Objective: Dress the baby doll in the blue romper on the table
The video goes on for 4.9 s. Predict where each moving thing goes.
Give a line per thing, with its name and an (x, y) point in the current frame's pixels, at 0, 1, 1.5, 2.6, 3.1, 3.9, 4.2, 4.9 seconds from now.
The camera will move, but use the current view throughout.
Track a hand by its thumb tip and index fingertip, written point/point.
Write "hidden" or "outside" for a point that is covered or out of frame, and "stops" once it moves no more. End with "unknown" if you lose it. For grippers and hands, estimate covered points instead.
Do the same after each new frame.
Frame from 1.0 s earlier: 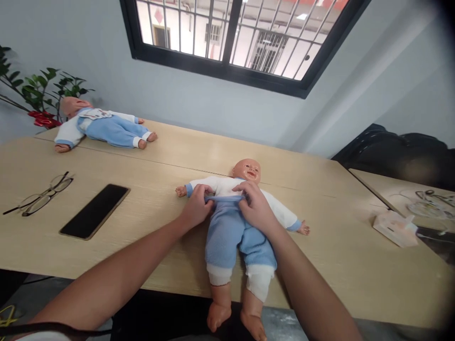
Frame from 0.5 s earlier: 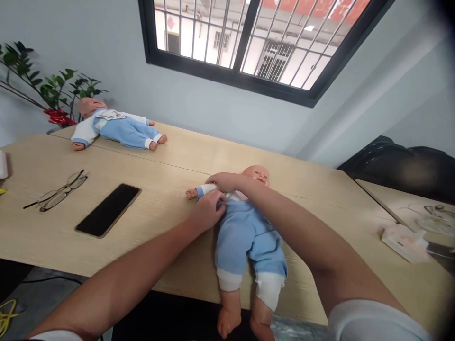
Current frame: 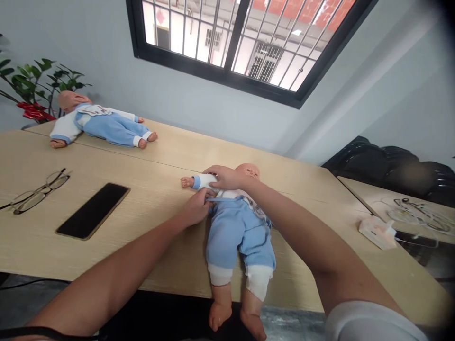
baby doll in white shirt: (240, 221) (238, 219) (238, 219) (237, 218) (238, 222) (234, 219) (231, 218) (231, 217)
blue romper: (239, 233) (237, 231) (236, 230) (235, 230) (235, 231) (231, 227) (227, 224) (227, 224)
left hand: (208, 201)/(215, 196) (209, 196)/(211, 194) (210, 202)/(211, 198) (210, 199)/(215, 197) (206, 193)/(207, 191) (203, 188)/(204, 186) (202, 185)/(207, 185) (202, 184)/(195, 185)
right hand: (212, 184)/(202, 177) (231, 194)/(232, 196) (243, 195)/(244, 196) (213, 177)/(196, 167) (232, 196)/(212, 189) (216, 182)/(222, 195) (214, 184)/(219, 189) (205, 183)/(214, 185)

